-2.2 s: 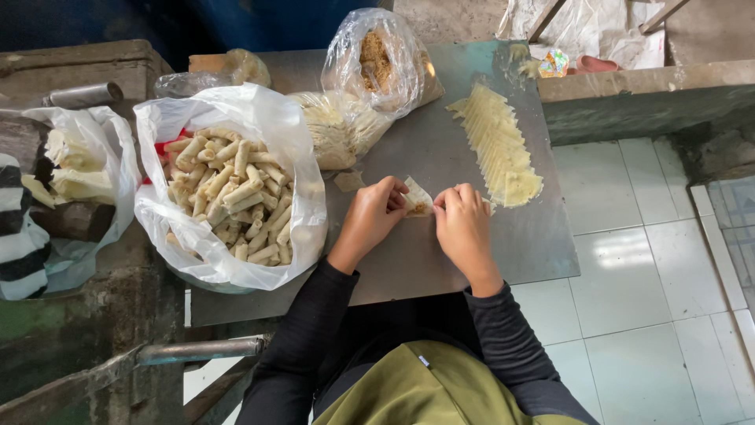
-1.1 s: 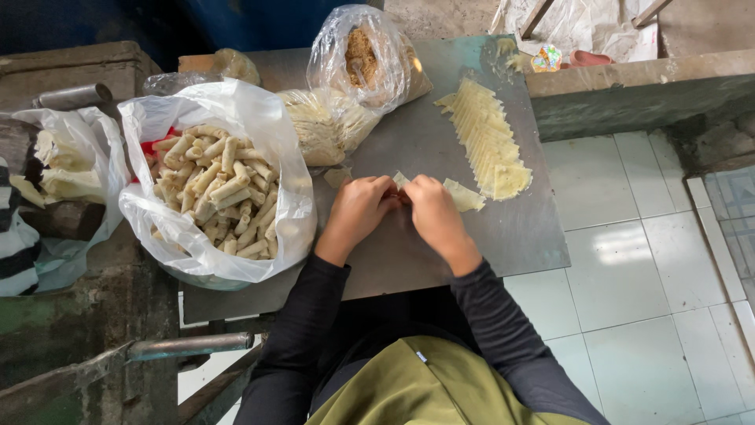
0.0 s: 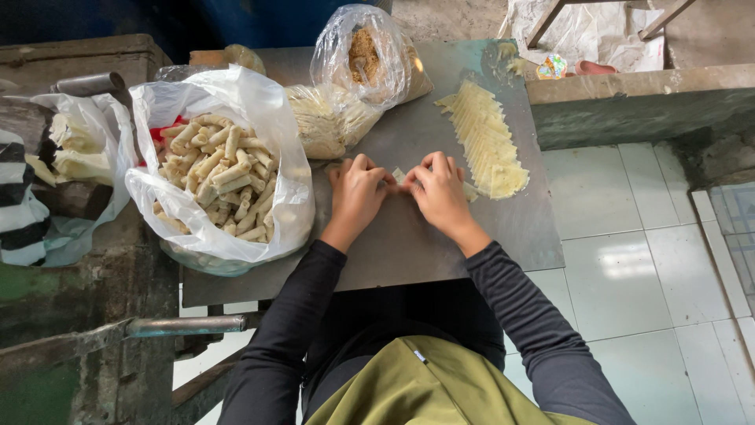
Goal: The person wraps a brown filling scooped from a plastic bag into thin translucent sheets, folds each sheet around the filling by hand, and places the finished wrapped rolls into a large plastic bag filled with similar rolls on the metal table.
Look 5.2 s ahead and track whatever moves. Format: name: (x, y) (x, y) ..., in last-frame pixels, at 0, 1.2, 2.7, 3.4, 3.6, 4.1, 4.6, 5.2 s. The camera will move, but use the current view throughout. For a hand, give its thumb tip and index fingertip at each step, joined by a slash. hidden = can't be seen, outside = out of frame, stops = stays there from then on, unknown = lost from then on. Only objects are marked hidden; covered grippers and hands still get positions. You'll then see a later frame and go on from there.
thin pastry sheet wrapped around filling: (398, 182) (398, 164) hidden hidden hidden hidden hidden hidden
thin pastry sheet: (468, 192) (468, 192) (418, 167) (417, 168) (414, 167) stops
left hand: (392, 188)/(390, 183) (399, 165)/(392, 159) (400, 165)/(397, 162) (401, 176)/(397, 163) (404, 168)/(396, 163) (401, 171)/(394, 161) (393, 168)/(391, 159) (388, 173)/(387, 158)
right hand: (405, 191)/(410, 185) (454, 116)/(443, 120) (430, 151)/(432, 145) (400, 108)/(402, 87) (374, 86)/(367, 71) (364, 86)/(357, 73) (362, 37)/(361, 37) (459, 62)/(448, 64)

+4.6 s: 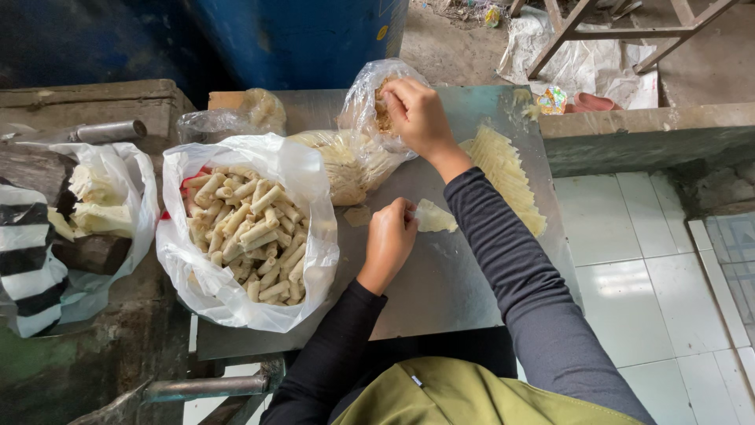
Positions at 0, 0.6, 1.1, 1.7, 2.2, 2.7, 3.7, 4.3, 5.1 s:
small clear plastic spoon: hidden (439, 124) (452, 221) (463, 231) (420, 107) hidden hidden hidden hidden
left hand: (414, 218)/(411, 208) (408, 222)/(407, 206) (411, 223)/(408, 205) (414, 223)/(411, 205) (413, 221)/(415, 205) (421, 226)/(417, 216) (425, 232)/(422, 227) (416, 217)/(418, 216) (424, 219)/(419, 218)
right hand: (387, 94)/(386, 93) (483, 117)/(471, 118) (480, 222)/(470, 219) (487, 242)/(479, 237) (439, 111)/(433, 101) (452, 224)/(460, 210) (436, 237)/(431, 224) (430, 217)/(430, 210) (435, 216)/(436, 211)

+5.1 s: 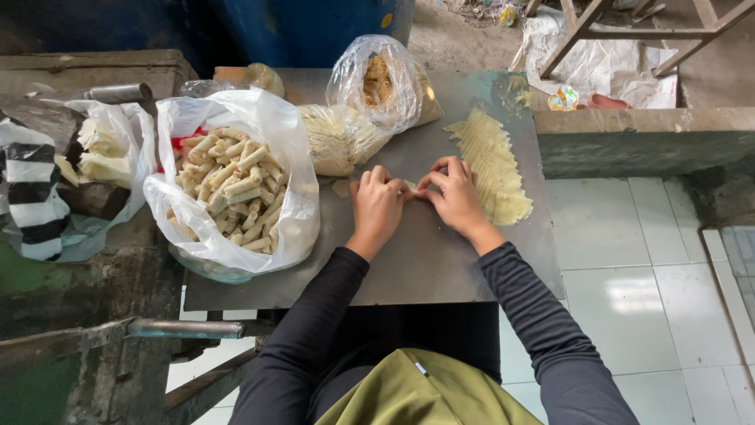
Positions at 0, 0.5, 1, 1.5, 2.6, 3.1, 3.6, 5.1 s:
thin pastry sheet: (410, 190) (406, 181) (401, 157) hidden hidden hidden hidden hidden
thin pastry sheet: hidden hidden hidden hidden (423, 222) (427, 226) (421, 213) (394, 224)
thin pastry sheet: hidden hidden hidden hidden (485, 158) (432, 187) stops
left hand: (410, 195)/(404, 194) (394, 159)/(385, 151) (395, 167)/(390, 167) (430, 220)/(434, 204) (408, 213)/(400, 213) (416, 212)/(422, 204) (414, 226)/(418, 208) (375, 224)/(374, 210)
right hand: (421, 194)/(423, 189) (409, 162)/(421, 154) (531, 203)/(538, 202) (502, 237)/(506, 227) (498, 150)/(500, 152) (451, 232)/(451, 226) (469, 216)/(467, 209) (385, 73)/(388, 67)

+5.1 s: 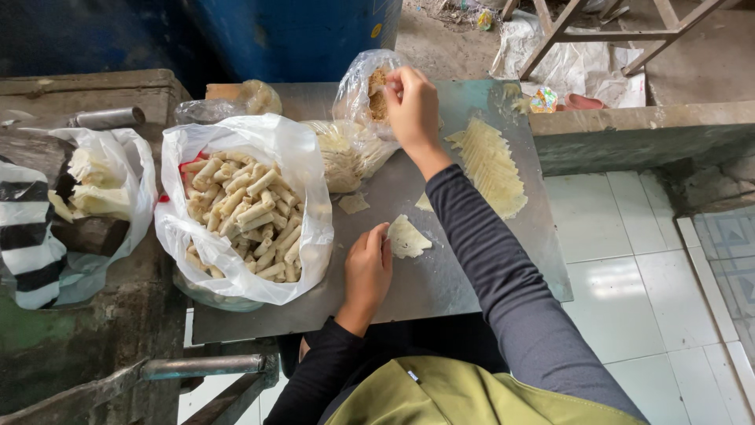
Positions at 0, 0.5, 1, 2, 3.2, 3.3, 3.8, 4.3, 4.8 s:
small clear plastic spoon: hidden (394, 86) (438, 161) (424, 260) hidden hidden hidden hidden hidden
left hand: (387, 240)/(386, 226) (381, 241)/(376, 223) (384, 242)/(376, 227) (383, 241)/(376, 226) (400, 261)/(400, 249) (398, 260)/(399, 250) (395, 250)/(399, 248) (396, 230)/(393, 228) (396, 237)/(392, 234)
right hand: (387, 88)/(391, 81) (406, 77)/(399, 82) (483, 155)/(470, 155) (447, 280)/(428, 272) (426, 247)/(432, 243) (418, 248)/(424, 240) (409, 253)/(405, 238) (407, 231)/(409, 225) (408, 235)/(410, 230)

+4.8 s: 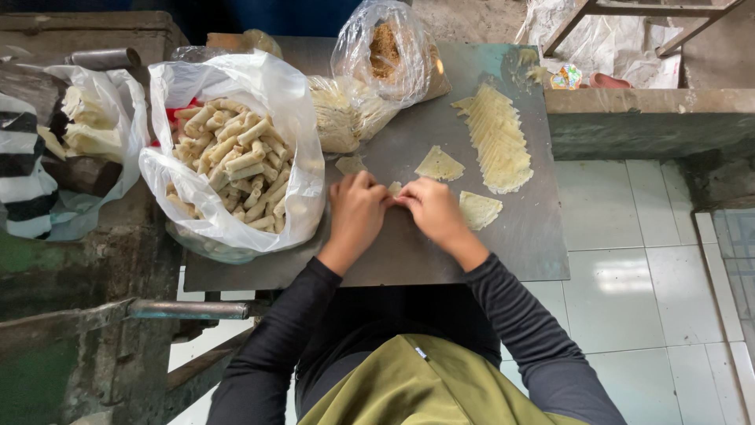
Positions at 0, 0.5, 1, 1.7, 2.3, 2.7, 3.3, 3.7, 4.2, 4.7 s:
thin pastry sheet: (395, 194) (397, 194) (398, 191) (391, 174) (388, 157) hidden hidden hidden hidden hidden
thin pastry sheet: (439, 165) (439, 165) (439, 165) (426, 167) (392, 185) (401, 185) stops
small clear plastic spoon: hidden hidden hidden hidden hidden hidden hidden hidden (423, 56) (427, 184)
left hand: (389, 202)/(384, 199) (392, 201)/(389, 200) (393, 195)/(389, 191) (394, 157)/(384, 155) (384, 171)/(375, 147) (308, 151)/(251, 125) (389, 192)/(381, 188) (390, 181)/(382, 176) (380, 190)/(376, 179) (380, 189)/(375, 178)
right hand: (401, 201)/(403, 196) (403, 203)/(404, 197) (405, 195)/(408, 188) (424, 154)/(431, 153) (395, 196)/(398, 189) (426, 99)/(427, 93) (394, 22)/(394, 27) (409, 45)/(405, 47) (464, 52)/(452, 51) (456, 183)/(445, 180)

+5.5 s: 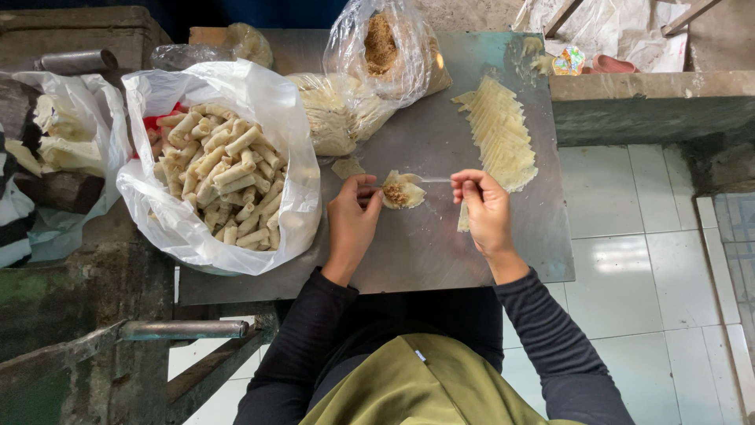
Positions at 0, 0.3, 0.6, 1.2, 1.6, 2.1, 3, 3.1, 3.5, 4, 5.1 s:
small clear plastic spoon: (429, 179) (411, 186) (423, 194) (421, 186) (449, 177) hidden hidden hidden hidden hidden hidden
left hand: (380, 192)/(373, 179) (379, 191)/(372, 178) (377, 192)/(369, 178) (379, 189)/(371, 175) (385, 189)/(375, 179) (390, 196)/(384, 182) (393, 196)/(388, 184) (393, 196)/(388, 184) (392, 200)/(394, 196) (390, 183)/(389, 179) (395, 189)/(392, 187)
right hand: (463, 180)/(453, 178) (443, 189)/(431, 190) (458, 199)/(445, 202) (456, 192)/(443, 193) (485, 184)/(476, 181) (427, 108)/(437, 80) (407, 201)/(402, 190) (406, 203)/(400, 190) (411, 210)/(403, 194) (402, 180)/(404, 175) (399, 179)/(400, 176)

